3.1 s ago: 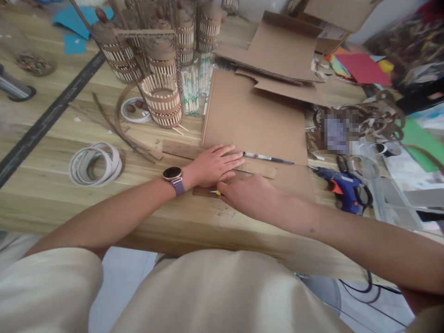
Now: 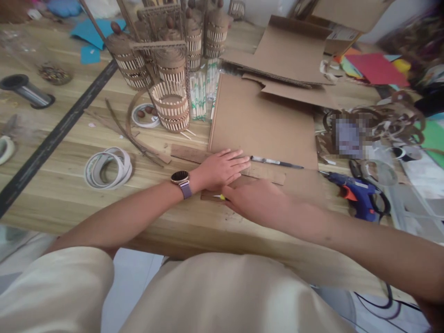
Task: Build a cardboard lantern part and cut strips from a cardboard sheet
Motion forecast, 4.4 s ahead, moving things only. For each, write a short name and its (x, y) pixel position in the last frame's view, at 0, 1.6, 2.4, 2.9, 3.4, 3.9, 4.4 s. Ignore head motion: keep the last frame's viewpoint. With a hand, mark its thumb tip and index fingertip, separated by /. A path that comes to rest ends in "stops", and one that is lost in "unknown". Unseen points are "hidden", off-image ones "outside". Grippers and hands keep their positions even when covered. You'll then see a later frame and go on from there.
yellow and black utility knife: (224, 197) hidden (212, 195) (213, 196) (225, 198) (255, 203) (291, 208)

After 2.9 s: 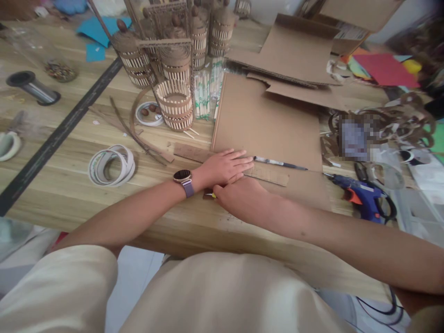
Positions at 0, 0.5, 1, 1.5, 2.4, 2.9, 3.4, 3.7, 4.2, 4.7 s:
yellow and black utility knife: (215, 195) (227, 198) (257, 203) (293, 209) (306, 169) stops
left hand: (242, 174)/(253, 165) (242, 175)/(253, 165) (243, 175)/(253, 164) (241, 174)/(251, 164) (217, 201)/(214, 186) (228, 198)/(220, 183) (228, 197)/(216, 177) (222, 192)/(210, 169) (224, 190)/(206, 165) (232, 183)/(207, 160)
right hand: (234, 194)/(227, 195) (252, 196)/(241, 200) (281, 203)/(264, 203) (300, 206)/(288, 203) (332, 222)/(329, 207) (335, 217)/(330, 203) (337, 217)/(321, 197) (328, 217)/(326, 191) (329, 214)/(326, 191) (305, 199)/(294, 181)

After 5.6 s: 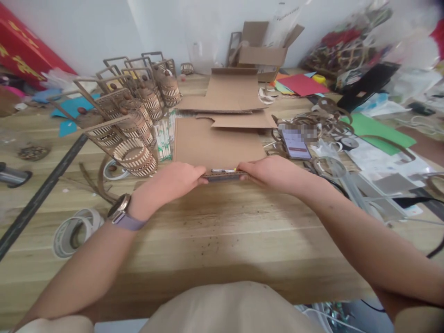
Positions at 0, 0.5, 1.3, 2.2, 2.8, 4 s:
yellow and black utility knife: (255, 183) (255, 183) (255, 183) (254, 183) (291, 222) (315, 238)
large flat cardboard sheet: (219, 153) (218, 147) (220, 168) stops
left hand: (204, 179)/(195, 178) (209, 172)/(195, 168) (205, 221)/(214, 210) (200, 240)/(218, 230) (199, 243)/(216, 229) (213, 234)/(215, 220)
right hand: (241, 175)/(241, 174) (233, 167)/(242, 164) (242, 221)/(230, 213) (267, 190)/(256, 182) (298, 229)/(287, 236) (327, 248)/(312, 228)

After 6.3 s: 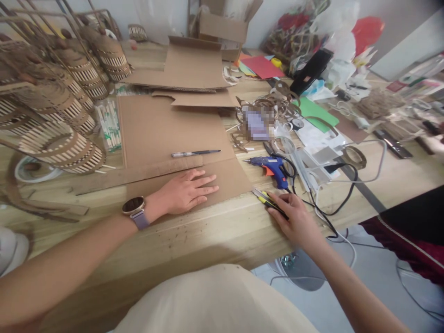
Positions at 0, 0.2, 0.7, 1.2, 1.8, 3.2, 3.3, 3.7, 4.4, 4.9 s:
yellow and black utility knife: (271, 203) (269, 201) (268, 202) (268, 201) (264, 208) (252, 213) (252, 213) (246, 212) (237, 216) (232, 221)
left hand: (206, 197)/(217, 188) (206, 197)/(217, 188) (210, 196)/(221, 186) (214, 194)/(223, 185) (214, 194)/(223, 184) (191, 193)/(203, 184) (191, 193)/(203, 184) unknown
right hand: (269, 206)/(263, 190) (269, 206)/(263, 191) (267, 205)/(264, 191) (266, 206)/(266, 192) (262, 210)/(262, 195) (248, 216)/(246, 199) (248, 217)/(245, 199) (243, 219)/(241, 201) (235, 222)/(233, 204) (229, 224)/(228, 205)

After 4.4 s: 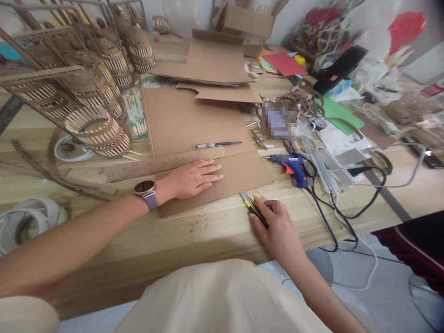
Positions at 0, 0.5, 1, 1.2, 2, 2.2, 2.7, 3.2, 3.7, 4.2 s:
yellow and black utility knife: (255, 211) (251, 216) (240, 216) (238, 220) (228, 223) (223, 221) (220, 225) (211, 224) (210, 229) (200, 228)
left hand: (211, 184)/(222, 177) (211, 184)/(221, 177) (211, 184)/(222, 176) (212, 184)/(221, 177) (211, 182)/(222, 177) (212, 182)/(222, 176) (211, 180)/(221, 174) (211, 180)/(221, 174) (194, 185)/(206, 178) (195, 183)/(207, 177)
right hand: (253, 217)/(252, 200) (248, 218)/(246, 200) (239, 221)/(238, 203) (235, 222)/(235, 203) (225, 225)/(224, 206) (223, 226)/(221, 206) (217, 228)/(216, 208) (209, 229)/(206, 209) (208, 231)/(206, 211) (199, 234)/(197, 214)

